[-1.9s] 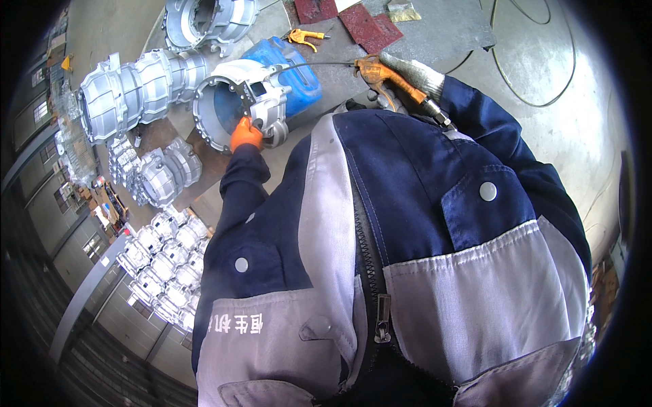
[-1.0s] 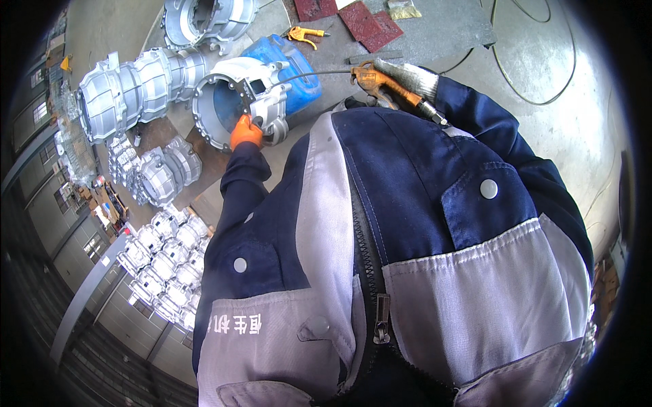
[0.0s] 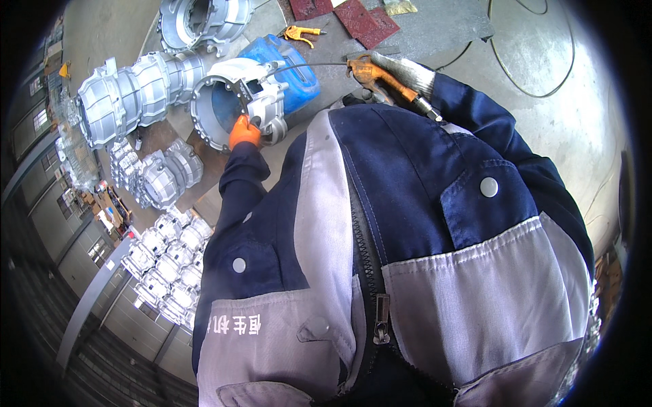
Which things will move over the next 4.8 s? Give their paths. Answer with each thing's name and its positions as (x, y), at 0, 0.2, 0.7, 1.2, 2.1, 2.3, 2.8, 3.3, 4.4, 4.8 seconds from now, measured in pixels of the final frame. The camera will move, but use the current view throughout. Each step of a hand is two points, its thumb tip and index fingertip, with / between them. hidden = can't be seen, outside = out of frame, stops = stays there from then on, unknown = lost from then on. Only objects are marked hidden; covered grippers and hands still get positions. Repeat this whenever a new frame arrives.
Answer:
silver cast metal bell housing: (238, 104) (238, 104) (238, 104) (237, 103) (238, 104) (238, 105) (238, 104) (237, 105) (203, 122) (211, 125)
orange air blow gun with long nozzle: (375, 74) (370, 72) (361, 68) (365, 65) (378, 69) (375, 70) (384, 74) (378, 83) (345, 28) (273, 50)
left hand: (254, 120)/(251, 117) (254, 121)/(251, 118) (255, 121)/(252, 117) (256, 119)/(252, 118) (255, 121)/(251, 117) (255, 122)/(251, 117) (253, 102)/(246, 106) (248, 132)/(239, 130) (182, 142)/(193, 140) (171, 154)/(183, 145)
right hand: (374, 55)/(363, 74) (369, 52)/(357, 70) (358, 49)/(349, 64) (364, 45)/(354, 62) (372, 51)/(365, 66) (371, 52)/(364, 69) (380, 53)/(372, 72) (375, 61)/(367, 77) (352, 34)/(339, 43) (266, 40)/(266, 53)

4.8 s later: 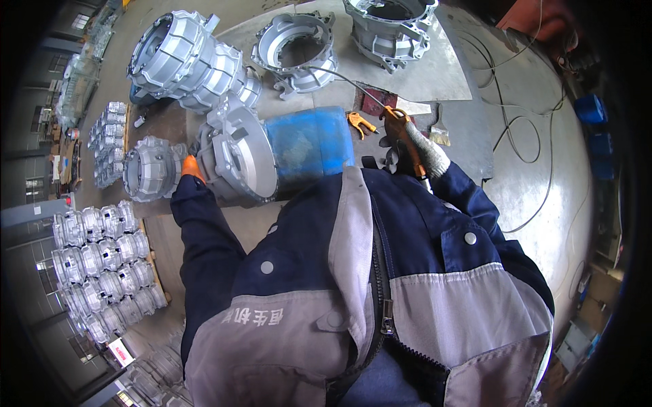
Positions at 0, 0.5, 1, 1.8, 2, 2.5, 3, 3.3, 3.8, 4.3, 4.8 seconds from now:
orange air blow gun with long nozzle: (401, 130) (360, 106) (340, 144) (325, 143) (319, 139) (319, 138) (326, 144) (323, 145) (333, 153) (338, 178) (342, 215)
left hand: (186, 152)/(199, 152) (189, 146)/(181, 138) (193, 130)/(192, 129) (197, 123)/(191, 127) (198, 123)/(192, 129) (199, 124)/(195, 126) (201, 125)/(195, 123) (206, 126)/(202, 121) (205, 127)/(202, 121) (205, 125)/(198, 123) (208, 118)/(197, 122)
right hand: (411, 122)/(387, 127) (367, 102)/(350, 119) (347, 143)/(342, 167) (316, 139)/(318, 160) (316, 129)/(313, 154) (311, 129)/(310, 151) (322, 131)/(320, 156) (320, 134)/(318, 156) (332, 141)/(322, 154) (335, 166)/(330, 186) (338, 207)/(338, 223)

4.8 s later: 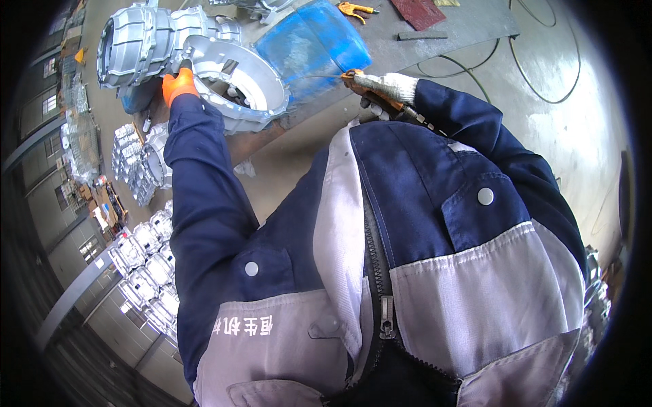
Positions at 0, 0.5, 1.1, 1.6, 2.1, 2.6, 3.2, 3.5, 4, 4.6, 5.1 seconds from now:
orange air blow gun with long nozzle: (367, 85) (389, 103) (390, 107) (390, 113) (347, 85) (346, 92) (331, 40) (324, 14) (344, 25) (342, 26) (345, 19)
left hand: (187, 66)/(180, 77) (179, 59)/(174, 76) (171, 63)/(172, 76) (170, 62)/(174, 77) (174, 62)/(176, 75) (200, 64)/(189, 66) (194, 83)/(183, 77) (196, 88)/(183, 79) (198, 87)/(184, 71) stops
right hand: (358, 77)/(367, 98) (385, 96)/(387, 116) (388, 104)/(392, 119) (393, 106)/(392, 119) (348, 86)/(344, 111) (333, 77)/(325, 92) (312, 19)/(305, 35) outside/(307, 14) (337, 9)/(328, 23) (338, 9)/(330, 27) outside/(330, 20)

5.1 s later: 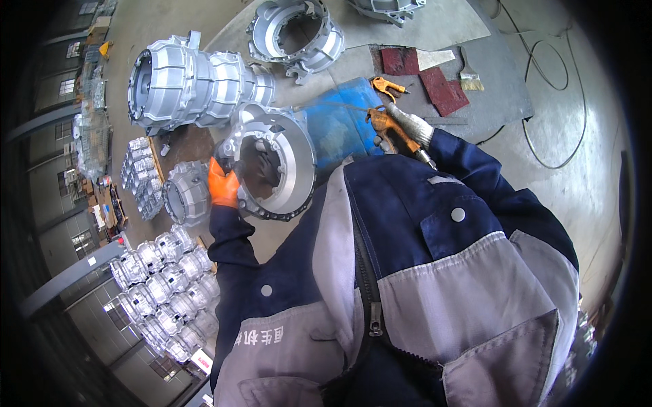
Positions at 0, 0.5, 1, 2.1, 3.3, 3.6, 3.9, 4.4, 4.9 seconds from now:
orange air blow gun with long nozzle: (386, 122) (384, 127) (383, 125) (384, 124) (383, 123) (386, 122) (385, 123) (377, 109) (396, 128)
left hand: (240, 165)/(227, 145) (241, 166)/(228, 145) (241, 167)/(228, 146) (237, 166)/(226, 146) (238, 166)/(227, 144) (237, 165)/(226, 144) (238, 164)/(227, 145) (233, 161)/(223, 147) (231, 152)/(220, 140)
right hand: (390, 103)/(373, 120) (386, 109)/(373, 124) (383, 107)/(371, 124) (383, 107)/(371, 121) (382, 104)/(374, 123) (387, 103)/(375, 120) (383, 105)/(373, 122) (376, 89)/(361, 104) (389, 108)/(380, 124)

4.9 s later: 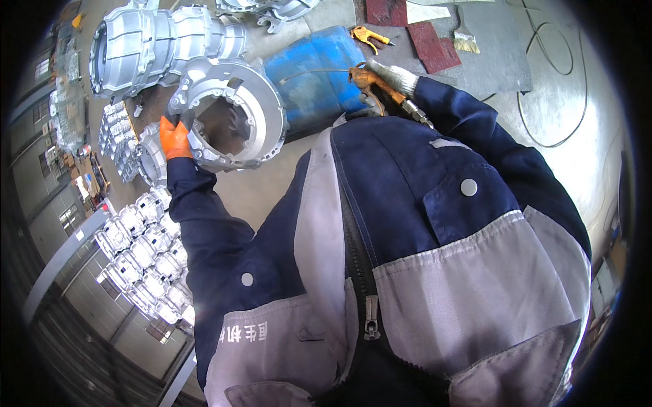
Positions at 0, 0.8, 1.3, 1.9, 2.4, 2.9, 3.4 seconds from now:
orange air blow gun with long nozzle: (373, 82) (366, 86) (365, 79) (326, 61) (393, 97) (388, 103) (388, 104)
right hand: (367, 60)/(355, 77) (359, 66)/(352, 84) (361, 63)/(351, 79) (326, 39)/(314, 67) (381, 76)/(383, 105) (378, 80)/(375, 106) (377, 83)/(378, 107)

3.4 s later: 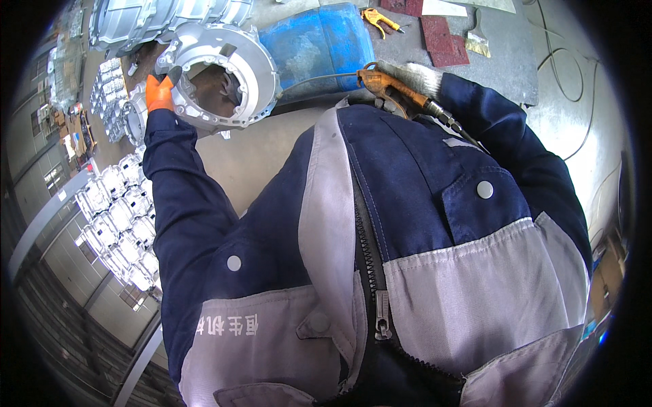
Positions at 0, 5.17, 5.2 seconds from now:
orange air blow gun with long nozzle: (387, 84) (369, 73) (369, 73)
right hand: (379, 61)/(376, 87) (367, 55)/(360, 74) (367, 55)/(360, 74)

